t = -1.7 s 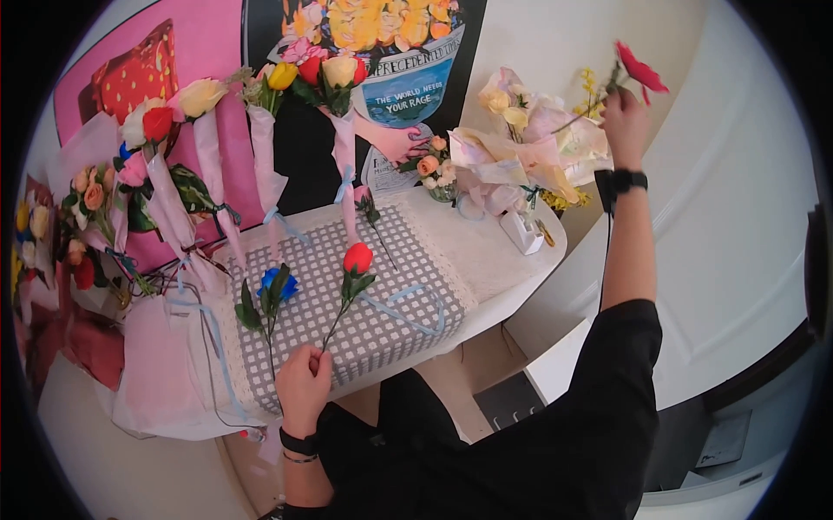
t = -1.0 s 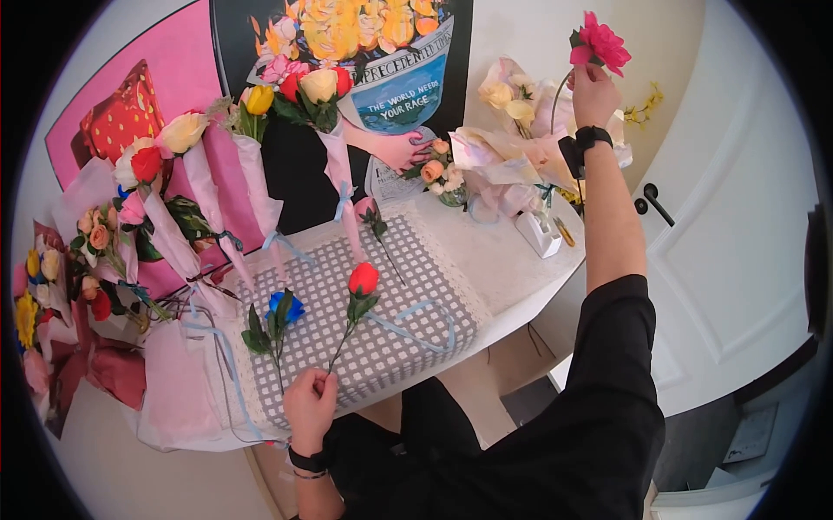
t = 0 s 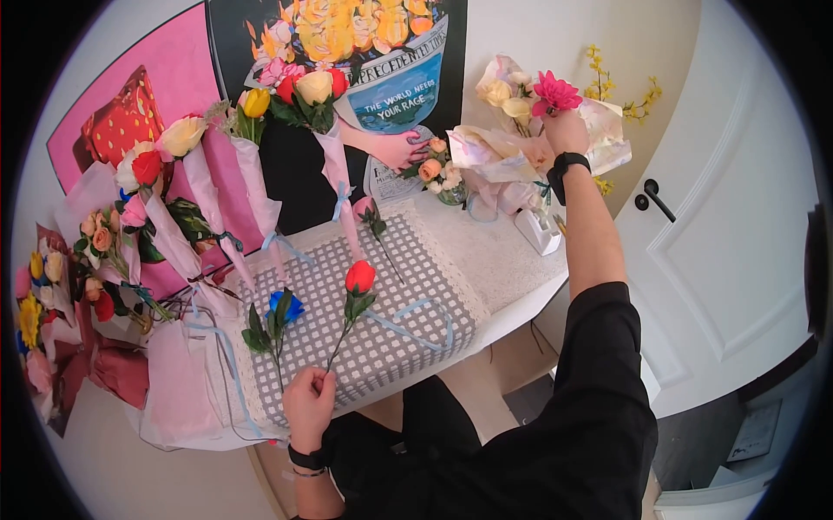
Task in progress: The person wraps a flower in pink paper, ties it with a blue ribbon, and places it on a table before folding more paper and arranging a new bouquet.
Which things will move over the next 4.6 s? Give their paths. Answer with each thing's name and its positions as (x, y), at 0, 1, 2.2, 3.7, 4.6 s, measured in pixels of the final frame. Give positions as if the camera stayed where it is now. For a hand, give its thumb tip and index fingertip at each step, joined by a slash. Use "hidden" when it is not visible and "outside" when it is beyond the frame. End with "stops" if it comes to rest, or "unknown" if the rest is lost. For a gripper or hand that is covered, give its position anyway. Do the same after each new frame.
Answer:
magenta flower: (556, 94) (523, 100) (578, 100) (592, 107) (592, 107)
red rose: (361, 276) (360, 276) (358, 278) (631, 158) (695, 79)
left hand: (330, 375)/(325, 381) (330, 376)/(325, 382) (330, 377)/(325, 383) (396, 366)/(389, 357) (369, 352)/(366, 349)
right hand: (544, 113)/(551, 116) (557, 122)/(564, 127) (590, 111)/(584, 114) (589, 209)/(579, 211) (645, 89)/(641, 97)

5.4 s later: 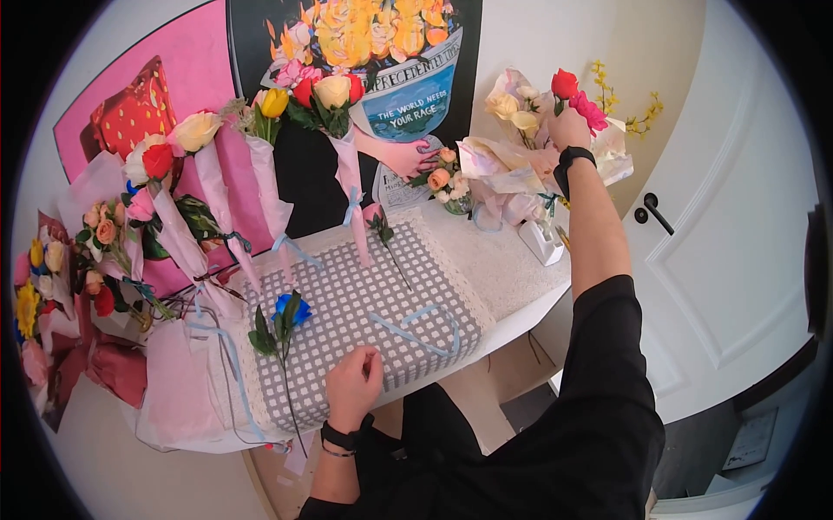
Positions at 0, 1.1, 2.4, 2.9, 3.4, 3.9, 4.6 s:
red rose: (565, 84) (543, 102) (580, 97) (590, 103) (600, 117) stops
blue rose: (293, 309) (293, 309) (293, 309) (294, 309) (294, 310) (395, 250) (652, 149)
left hand: (376, 356)/(374, 356) (374, 361)/(371, 358) (299, 401)/(285, 388) (300, 401)/(285, 387) (291, 398)/(285, 392) (374, 384)/(368, 379) (377, 358)/(368, 343)
right hand: (553, 112)/(558, 121) (523, 221)/(525, 225) (564, 102)/(586, 98) (582, 98)/(595, 86) (538, 206)/(536, 203) (438, 340)/(424, 327) (586, 165)/(586, 167)

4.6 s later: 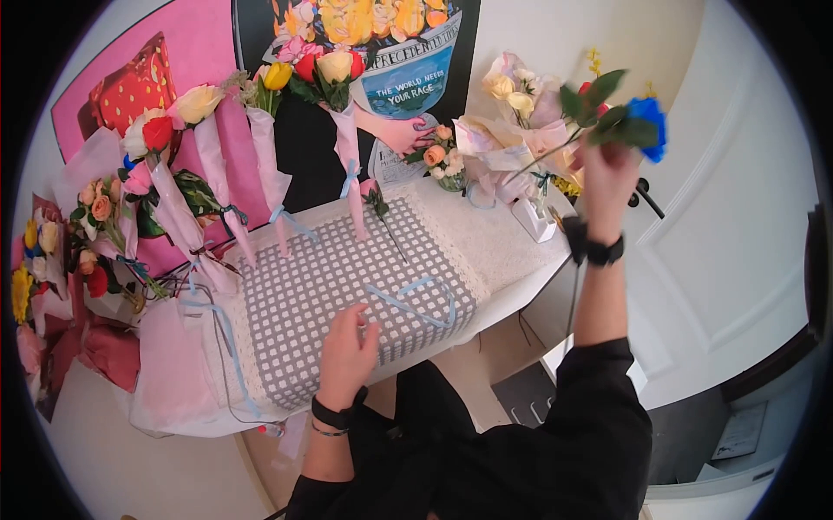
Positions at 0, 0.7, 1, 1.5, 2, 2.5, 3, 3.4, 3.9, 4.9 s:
blue rose: (644, 129) (569, 71) (568, 90) (556, 90) (556, 90) (553, 91) (576, 97) (591, 111) stops
left hand: (375, 326)/(366, 311) (353, 320)/(351, 315) (353, 320)/(352, 317) (355, 321)/(354, 318) stops
right hand: (580, 138)/(580, 141) (545, 90)/(555, 94) (540, 107)/(552, 114) (543, 128)/(552, 133) (525, 118)/(532, 121) (523, 119)/(530, 121) (533, 104)/(545, 110) (548, 120)/(559, 119) (539, 114)/(550, 121) (604, 140)/(638, 137)

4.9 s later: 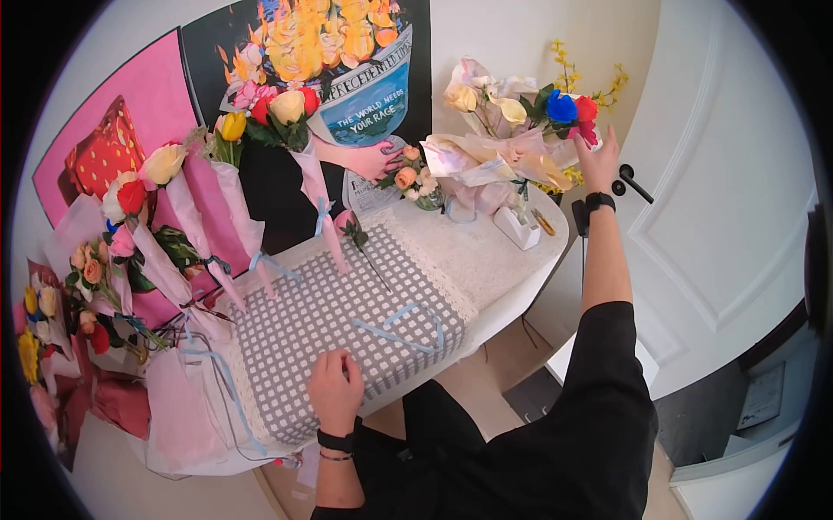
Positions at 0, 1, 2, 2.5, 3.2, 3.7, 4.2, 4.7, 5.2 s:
magenta flower: (584, 131) (584, 131) (584, 131) (584, 131) (582, 116) (566, 106) (547, 92) (566, 99) (561, 104)
red rose: (584, 109) (530, 78) (550, 74) (542, 84) stops
blue rose: (561, 108) (503, 96) (509, 83) (495, 89) (486, 98) stops
left hand: (347, 360)/(346, 358) (369, 341)/(363, 326) (509, 123)/(511, 118) (516, 131)/(524, 129) (526, 151)/(532, 135) (437, 365)/(434, 344) (362, 374)/(359, 362) (361, 373)/(358, 362) (331, 358)/(351, 336)
right hand: (577, 134)/(612, 124) (515, 109)/(511, 79) (522, 92)/(538, 81) (545, 84)/(544, 73) (589, 127)/(597, 113) (568, 108)/(569, 103) (547, 104)/(547, 86) (572, 104)/(578, 87) (368, 373)/(347, 315)

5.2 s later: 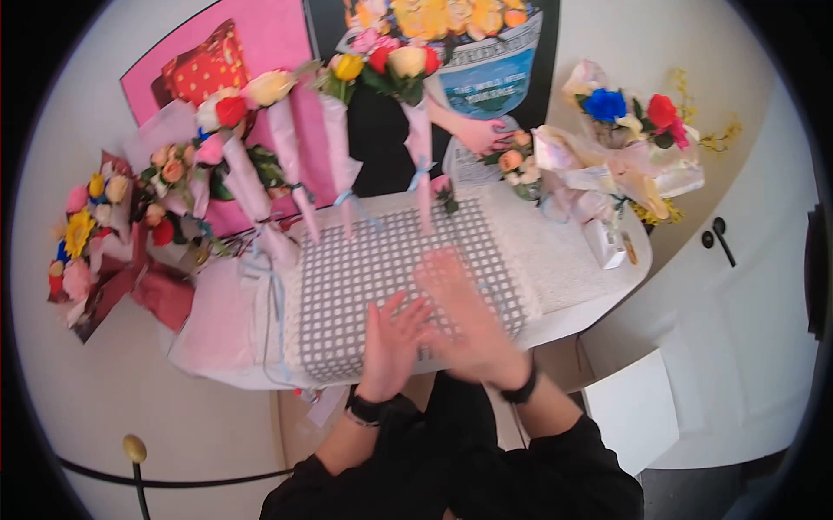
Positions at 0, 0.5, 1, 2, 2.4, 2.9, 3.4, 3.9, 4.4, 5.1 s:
pink rose: (440, 185) (440, 185) (441, 185) (507, 213) (439, 224) (513, 265) (487, 224) (475, 222) (543, 267) (734, 301)
left hand: (388, 309)/(415, 295) (371, 352)/(358, 306) (335, 326)/(335, 327) (356, 336)/(358, 330) (403, 359)/(418, 359) (416, 347)/(419, 335) (404, 313)/(411, 314) (396, 308)/(407, 309) (428, 332)/(439, 339) (438, 324)/(441, 315)
right hand: (419, 335)/(420, 273) (354, 367)/(338, 347) (452, 222)/(459, 222) (458, 286)/(442, 288) (411, 314)/(403, 299) (454, 304)/(457, 292) outside outside (482, 328)/(476, 322) (718, 274)/(714, 268)

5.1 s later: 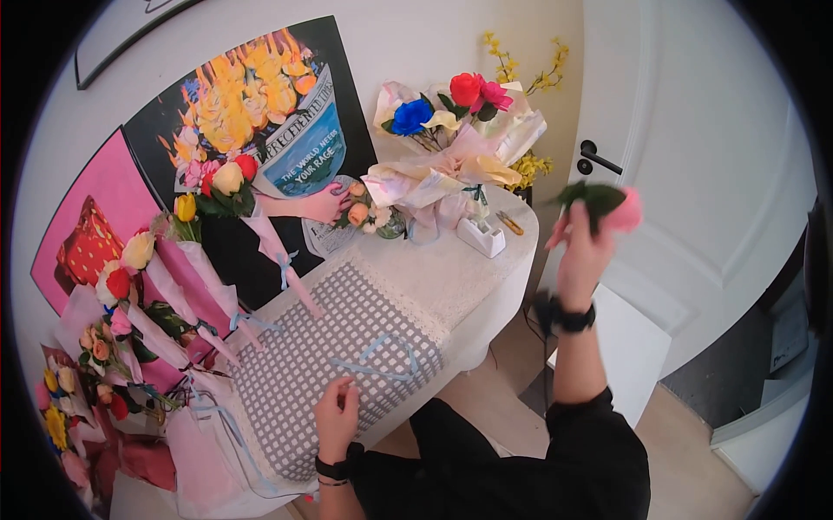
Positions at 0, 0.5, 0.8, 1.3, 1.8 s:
pink rose: (622, 209) (541, 97) (508, 99) (494, 103) (503, 67)
right hand: (578, 202)/(573, 199) (515, 104)/(514, 106) (489, 114)/(494, 120) (477, 120)/(482, 127) (484, 87)/(483, 90)

